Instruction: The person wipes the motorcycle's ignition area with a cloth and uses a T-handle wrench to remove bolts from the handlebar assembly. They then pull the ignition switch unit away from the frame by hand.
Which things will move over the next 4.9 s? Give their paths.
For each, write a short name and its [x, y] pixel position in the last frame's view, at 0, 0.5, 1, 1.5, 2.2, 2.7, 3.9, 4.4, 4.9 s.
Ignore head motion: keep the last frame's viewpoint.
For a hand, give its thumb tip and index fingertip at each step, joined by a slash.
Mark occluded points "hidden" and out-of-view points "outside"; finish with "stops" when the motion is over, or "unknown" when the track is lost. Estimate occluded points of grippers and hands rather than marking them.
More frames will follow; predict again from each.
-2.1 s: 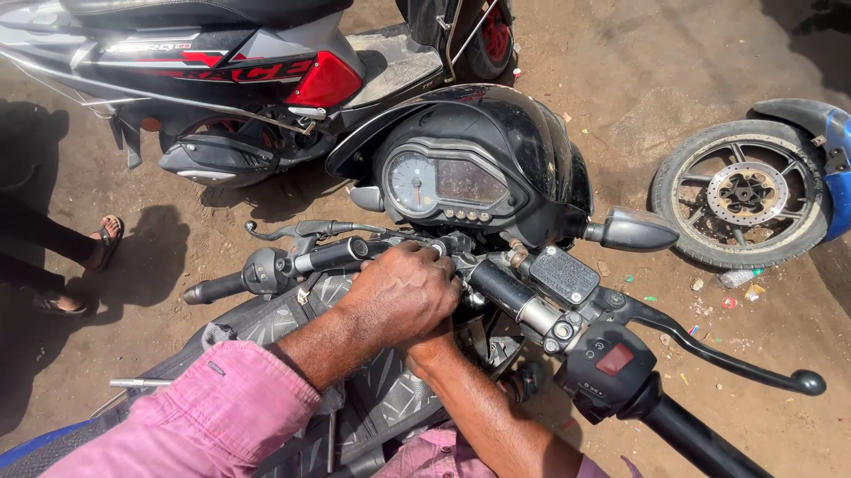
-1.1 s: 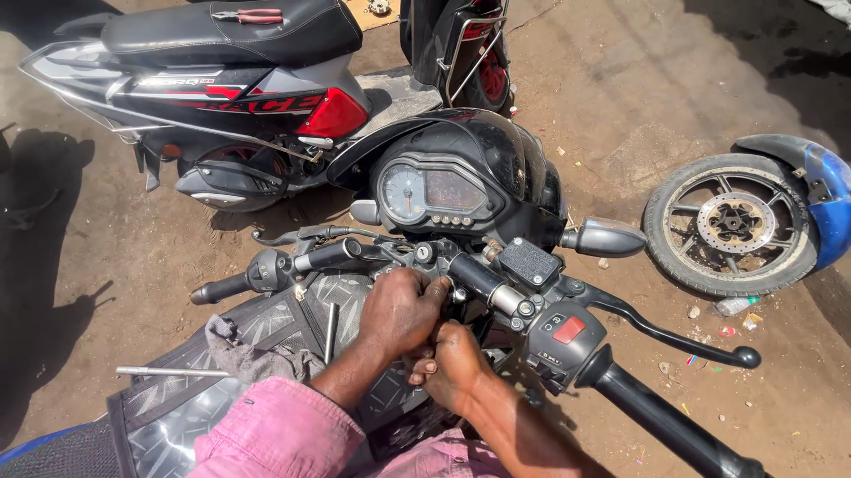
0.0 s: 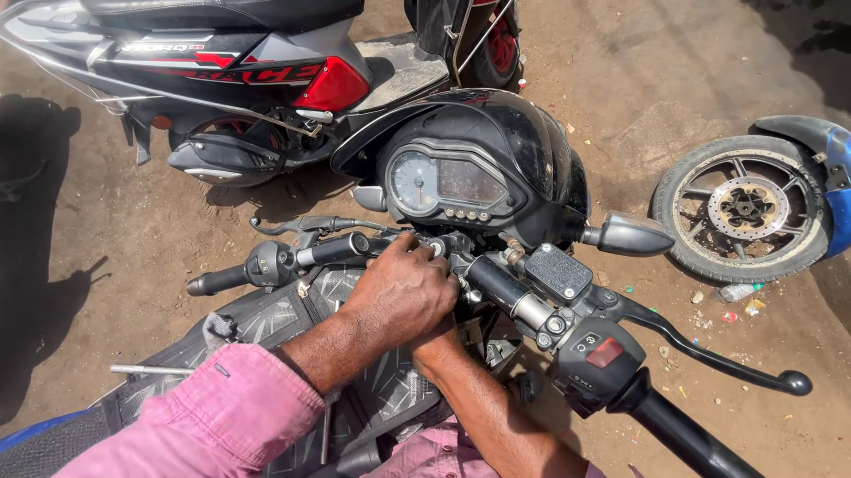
silver hex key: hidden hidden hidden hidden [469, 347] hidden [484, 318] hidden hidden
left hand: [438, 293]/[432, 288] [447, 313]/[434, 304] [447, 290]/[435, 291] [455, 290]/[441, 288] [451, 281]/[467, 313] [466, 291]/[452, 296] [474, 283]/[466, 309] [470, 299]/[455, 296] [454, 308]/[447, 298]
right hand: [389, 304]/[397, 282] [408, 297]/[407, 289] [400, 298]/[403, 282] [421, 303]/[414, 302] [465, 331]/[473, 359] [436, 343]/[425, 344] [477, 341]/[474, 359] [419, 337]/[416, 325] [401, 319]/[407, 298]

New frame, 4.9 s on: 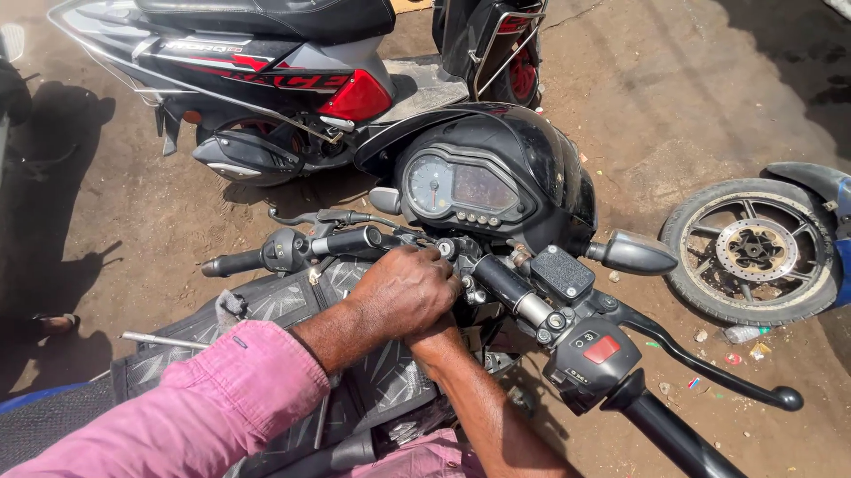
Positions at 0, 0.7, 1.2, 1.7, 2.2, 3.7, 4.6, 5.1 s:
silver hex key: hidden hidden [483, 322] [471, 285] hidden hidden hidden [459, 309]
left hand: [442, 296]/[436, 286] [469, 287]/[445, 293] [473, 271]/[465, 305] [470, 277]/[463, 302] [461, 290]/[451, 294] [445, 289]/[440, 280] [458, 281]/[446, 274] [466, 280]/[458, 305]
right hand: [391, 306]/[398, 288] [425, 321]/[408, 318] [481, 315]/[484, 341] [466, 339]/[464, 352] [443, 350]/[429, 344] [396, 302]/[404, 282] [410, 300]/[413, 289] [451, 335]/[442, 351]

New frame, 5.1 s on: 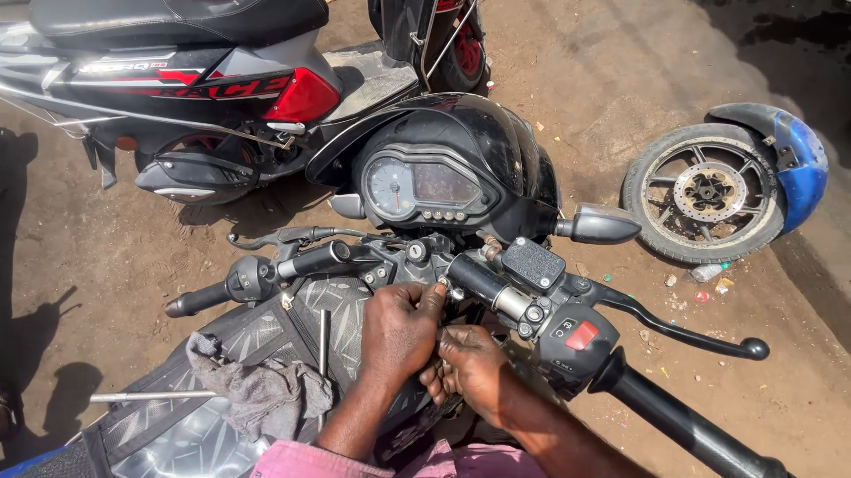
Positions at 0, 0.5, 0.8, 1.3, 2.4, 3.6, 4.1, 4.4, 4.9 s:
silver hex key: [441, 316] hidden hidden hidden [468, 307] [460, 287] hidden hidden hidden
left hand: [443, 287]/[439, 313] [441, 292]/[425, 299] [430, 303]/[425, 290] [437, 291]/[429, 288] [457, 275]/[446, 300] [452, 289]/[441, 294] [434, 295]/[430, 283] [437, 290]/[431, 281] [436, 281]/[429, 275]
right hand: [439, 343]/[432, 361] [403, 338]/[396, 334] [385, 320]/[389, 302] [401, 309]/[394, 296] [468, 310]/[467, 336] [416, 319]/[406, 327] [400, 298]/[396, 298] [402, 300]/[399, 295] [414, 270]/[404, 266]

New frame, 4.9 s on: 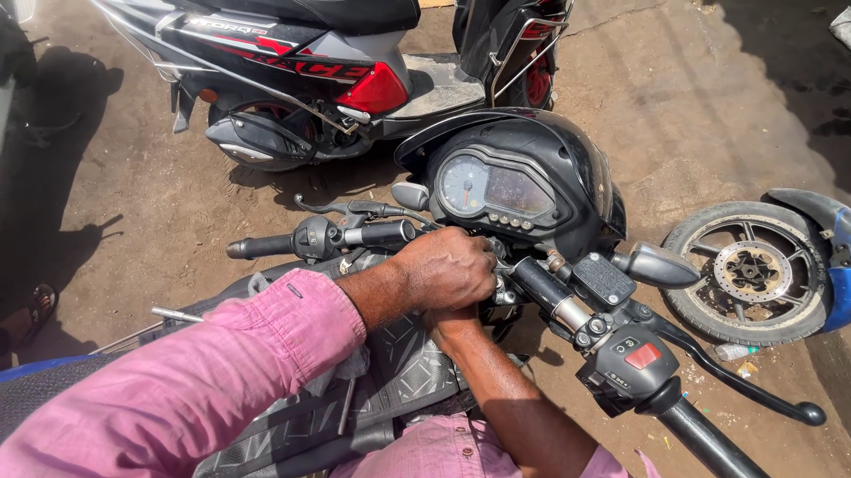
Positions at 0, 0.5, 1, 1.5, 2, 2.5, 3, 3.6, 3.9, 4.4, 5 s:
silver hex key: hidden [481, 297] [490, 309] [482, 332] hidden hidden hidden [501, 326] [498, 327] [490, 329] [476, 295]
slim metal spanner: hidden hidden hidden hidden hidden hidden hidden [519, 369] [504, 368] [498, 413] [499, 404]
left hand: [473, 285]/[466, 277] [488, 302]/[471, 305] [494, 288]/[480, 315] [484, 289]/[472, 321] [487, 300]/[472, 304] [464, 306]/[460, 291] [472, 300]/[460, 296] [496, 288]/[503, 313] [498, 288]/[500, 319] [478, 288]/[493, 300] [476, 304]/[487, 314]
right hand: [442, 271]/[432, 264] [443, 335]/[444, 345] [487, 337]/[475, 363] [472, 354]/[471, 376] [440, 339]/[441, 352] [417, 310]/[415, 313] [428, 298]/[424, 285] [515, 334]/[509, 367] [498, 341]/[484, 372] [503, 382]/[495, 382] [506, 375]/[497, 373]

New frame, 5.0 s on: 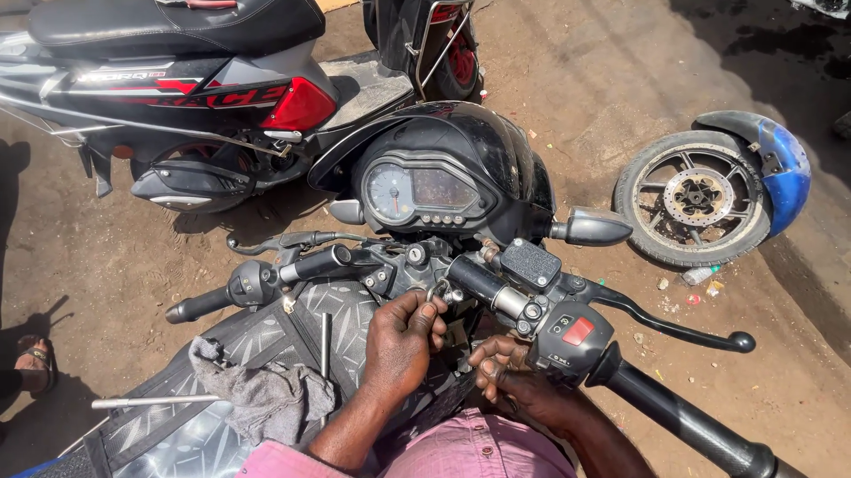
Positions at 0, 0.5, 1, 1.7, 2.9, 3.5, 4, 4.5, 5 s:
silver hex key: [433, 295] [420, 289] [432, 286] [430, 282] [439, 271] [442, 285] [435, 285] [430, 276] hidden
slim metal spanner: [481, 396] [482, 400] [484, 401] [524, 388] [538, 397] [536, 404] [539, 404] [549, 404] [556, 400]
left hand: [435, 303]/[448, 311] [417, 294]/[421, 293] [425, 300]/[419, 289] [421, 288]/[447, 298] [433, 292]/[436, 277] [445, 285]/[466, 299] [424, 283]/[436, 309] [430, 275]/[425, 303] [417, 283]/[430, 273]
right hand: [481, 366]/[475, 364] [483, 367]/[475, 366] [485, 368]/[478, 369] [539, 377]/[526, 381] [552, 400]/[540, 400] [551, 404]/[540, 406] [554, 403]/[541, 403] [564, 400]/[549, 399] [565, 399]/[551, 399]

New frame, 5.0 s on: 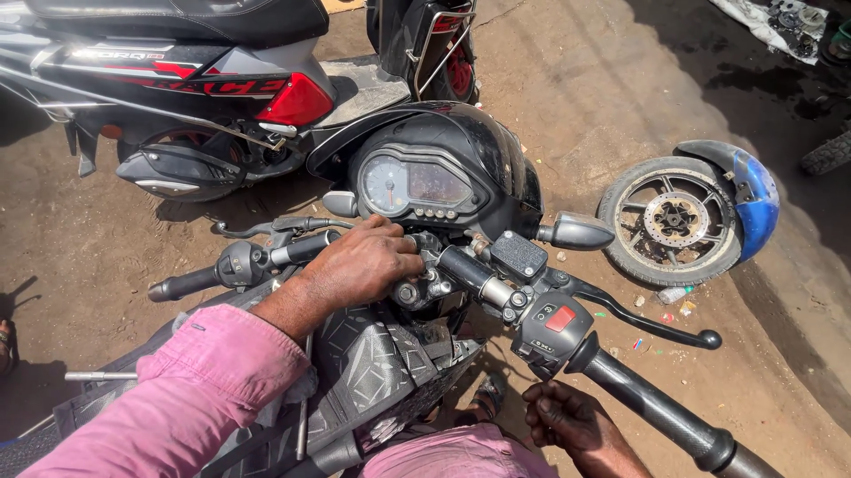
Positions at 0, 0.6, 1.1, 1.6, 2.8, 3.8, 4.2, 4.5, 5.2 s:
silver hex key: hidden hidden [416, 278] [426, 273] hidden [427, 309] [430, 314] [428, 316] [406, 275]
slim metal spanner: [531, 402] [525, 408] hidden hidden [435, 375] [448, 341] [442, 345] [440, 350] [429, 365]
left hand: [400, 281]/[413, 272] [402, 282]/[418, 264] [428, 288]/[424, 283] [425, 275]/[422, 264] [419, 291]/[423, 281] [418, 293]/[412, 307] [424, 280]/[418, 311] [419, 281]/[414, 308] [391, 269]/[388, 263]
right hand: [540, 402]/[526, 402] [532, 406]/[521, 407] [545, 402]/[530, 400] [542, 398]/[529, 398] [448, 370]/[441, 367] [442, 322]/[447, 353] [438, 329]/[435, 357] [432, 333]/[430, 360] [428, 373]/[426, 362]

